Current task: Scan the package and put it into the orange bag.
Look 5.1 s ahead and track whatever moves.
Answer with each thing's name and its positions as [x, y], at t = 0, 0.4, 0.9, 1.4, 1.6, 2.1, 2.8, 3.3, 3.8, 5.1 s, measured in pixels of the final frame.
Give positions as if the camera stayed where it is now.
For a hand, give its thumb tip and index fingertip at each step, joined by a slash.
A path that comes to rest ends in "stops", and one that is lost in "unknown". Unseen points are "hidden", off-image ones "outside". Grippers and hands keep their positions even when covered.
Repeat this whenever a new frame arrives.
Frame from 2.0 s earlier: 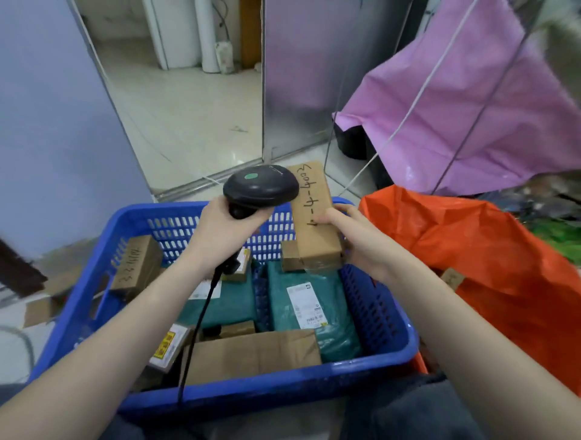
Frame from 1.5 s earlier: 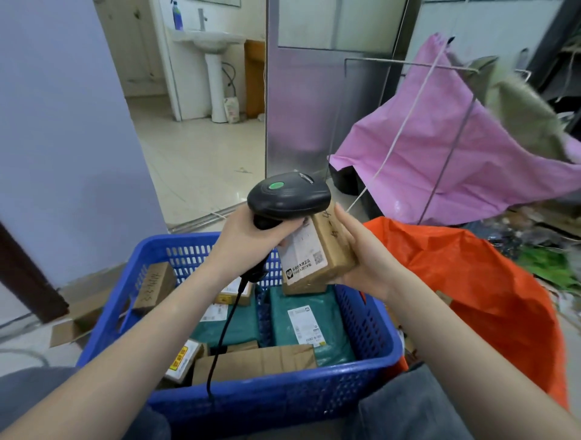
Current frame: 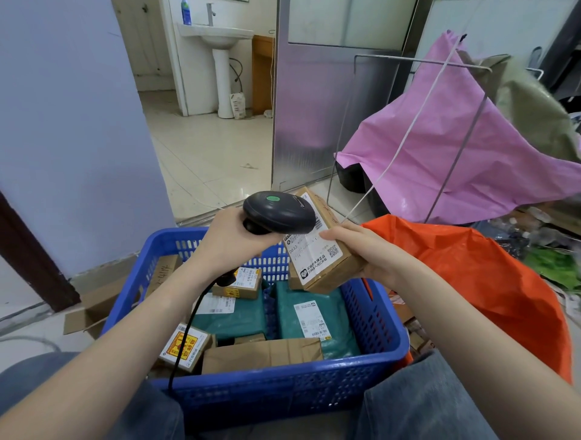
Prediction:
black handheld barcode scanner: [275, 216] [311, 218] [384, 248] [370, 262] [367, 252] [281, 231] [264, 263] [270, 265] [271, 247] [258, 194]
small cardboard box with handwritten number: [320, 243] [356, 243] [437, 282] [435, 349] stops
small cardboard box with white shipping label: [297, 278] [297, 278] [297, 278] [297, 278] [297, 278] [297, 278] [297, 278] [303, 276] [306, 274] [305, 220]
left hand: [286, 230]/[277, 223] [320, 231]/[315, 224] [387, 260]/[376, 267] [375, 273]/[367, 273] [371, 264]/[363, 266] [291, 241]/[282, 248] [271, 270]/[267, 276] [275, 272]/[271, 277] [274, 256]/[270, 260] [281, 212]/[273, 198]
right hand: [319, 234]/[322, 231] [353, 240]/[359, 235] [427, 282]/[441, 280] [411, 303]/[427, 299] [407, 281]/[421, 274] [333, 254]/[346, 233] [312, 287]/[309, 259] [309, 292]/[313, 264] [300, 282]/[314, 267] [334, 193]/[297, 205]

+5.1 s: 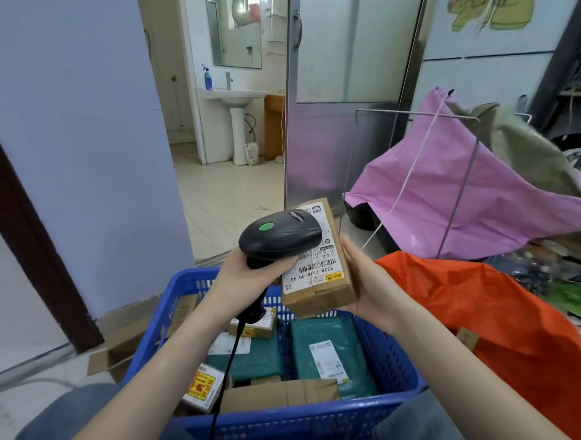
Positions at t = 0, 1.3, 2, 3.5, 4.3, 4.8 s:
black handheld barcode scanner: [277, 238] [278, 261] [292, 251] [325, 265] [225, 278] [227, 298]
small cardboard box with white shipping label: [317, 259] [339, 259] [342, 264] [431, 362] stops
left hand: [297, 252]/[290, 241] [277, 280]/[270, 272] [306, 265]/[299, 256] [339, 275]/[333, 276] [233, 292]/[231, 293] [238, 307]/[237, 309]
right hand: [340, 235]/[309, 246] [341, 251]/[338, 248] [346, 248]/[336, 251] [402, 289]/[413, 278] [273, 293]/[287, 278] [259, 321]/[268, 315]

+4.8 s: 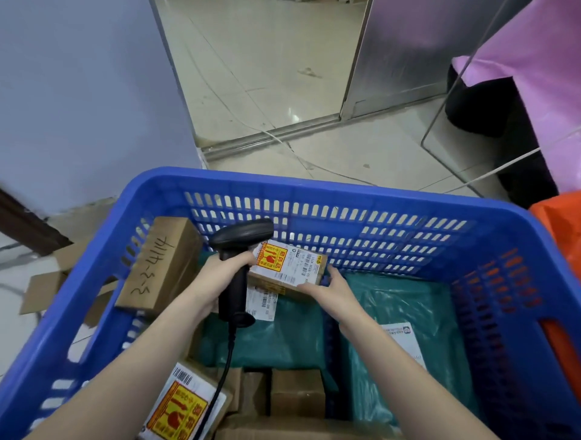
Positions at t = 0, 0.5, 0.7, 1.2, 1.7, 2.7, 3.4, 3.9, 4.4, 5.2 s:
black handheld barcode scanner: [240, 238] [245, 225] [246, 203] hidden hidden hidden hidden outside outside [342, 350]
small flat box with yellow fragile sticker: [287, 268] [300, 256] [320, 230] hidden hidden hidden hidden outside outside hidden
left hand: [260, 259]/[259, 260] [265, 248]/[264, 241] [275, 234]/[267, 223] unknown
right hand: [297, 285]/[311, 268] [311, 266]/[337, 252] [338, 242]/[380, 216] unknown

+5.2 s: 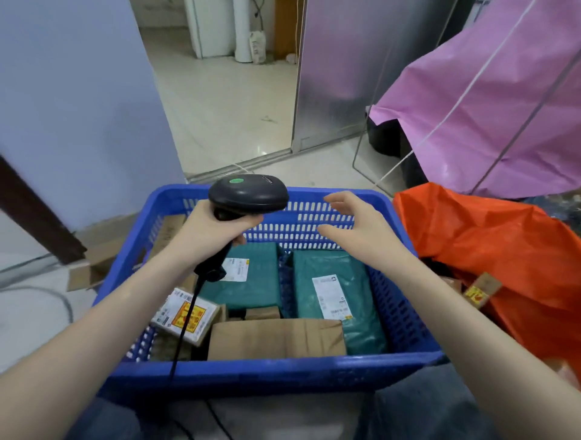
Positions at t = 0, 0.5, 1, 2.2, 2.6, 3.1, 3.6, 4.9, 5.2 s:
black handheld barcode scanner: [246, 197] [246, 253] [251, 297] [248, 209] [241, 115] [265, 62] [236, 81] [286, 57] [272, 64]
long cardboard box marked 1-4-4047: [277, 339] [277, 339] [277, 339] [311, 256] [357, 183] [402, 134] [367, 170] [330, 205] [367, 173]
left hand: [263, 214]/[256, 216] [253, 271]/[251, 265] [253, 313]/[245, 317] [260, 228]/[255, 226] [264, 155]/[254, 152] [294, 116]/[282, 122] [279, 114]/[273, 113] [335, 90]/[306, 88] [328, 71]/[315, 105]
right hand: [320, 224]/[322, 197] [288, 266]/[290, 246] [285, 326]/[287, 296] [315, 273]/[324, 217] [375, 238]/[396, 158] [500, 168]/[457, 67] [504, 160]/[517, 43] [374, 129]/[421, 69] [437, 103]/[427, 92]

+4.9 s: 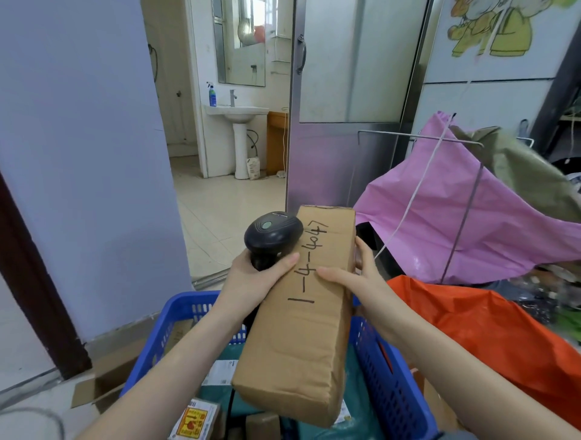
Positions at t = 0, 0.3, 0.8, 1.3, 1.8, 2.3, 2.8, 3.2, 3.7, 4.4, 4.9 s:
black handheld barcode scanner: [272, 236] [266, 240] [276, 229] [271, 229] [303, 266] [304, 257] [398, 268] [456, 332] [454, 346] [333, 288] [235, 311]
long cardboard box marked 1-4-4047: [302, 311] [322, 290] [329, 294] [343, 298] [349, 310] [351, 298] [471, 309] [512, 399] outside stops
left hand: [297, 251]/[284, 247] [292, 248]/[290, 252] [299, 246]/[295, 240] [295, 245]/[290, 242] [308, 290]/[305, 275] [309, 277]/[308, 259] [409, 283]/[397, 283] [460, 348]/[450, 354] [461, 363]/[445, 366] [339, 303]/[330, 309] [244, 322]/[236, 332]
right hand: [317, 272]/[344, 232] [346, 257]/[352, 240] [334, 276]/[339, 256] [338, 282]/[358, 254] [333, 290]/[360, 259] [343, 284]/[373, 258] [463, 300]/[505, 284] [499, 379]/[540, 360] [489, 388]/[515, 371] [382, 310]/[398, 279] [292, 323]/[309, 291]

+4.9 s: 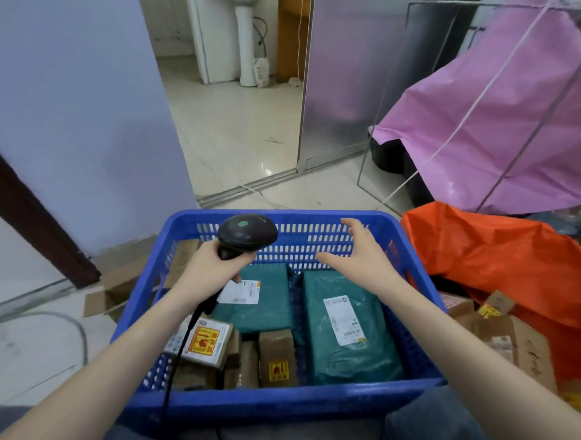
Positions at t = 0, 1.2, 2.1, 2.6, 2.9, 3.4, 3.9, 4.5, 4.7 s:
black handheld barcode scanner: [246, 235] [315, 287] [281, 244] [244, 280] [244, 277] [247, 264] [276, 197] [305, 196] [303, 201]
green plastic mailer with white label: [348, 324] [348, 324] [320, 292] [281, 313] [280, 315] [283, 306] [342, 253] [378, 215] [367, 214]
left hand: [258, 249]/[247, 259] [328, 301]/[326, 301] [295, 267]/[297, 260] [255, 296]/[248, 292] [253, 294]/[248, 289] [251, 284]/[249, 277] [288, 230]/[285, 221] [304, 218]/[306, 209] [301, 222]/[304, 203]
right hand: [317, 252]/[339, 215] [354, 309]/[379, 308] [330, 266]/[364, 265] [297, 289]/[311, 288] [294, 289]/[302, 292] [308, 293]/[306, 288] [379, 246]/[374, 222] [408, 208]/[426, 189] [394, 205]/[419, 184]

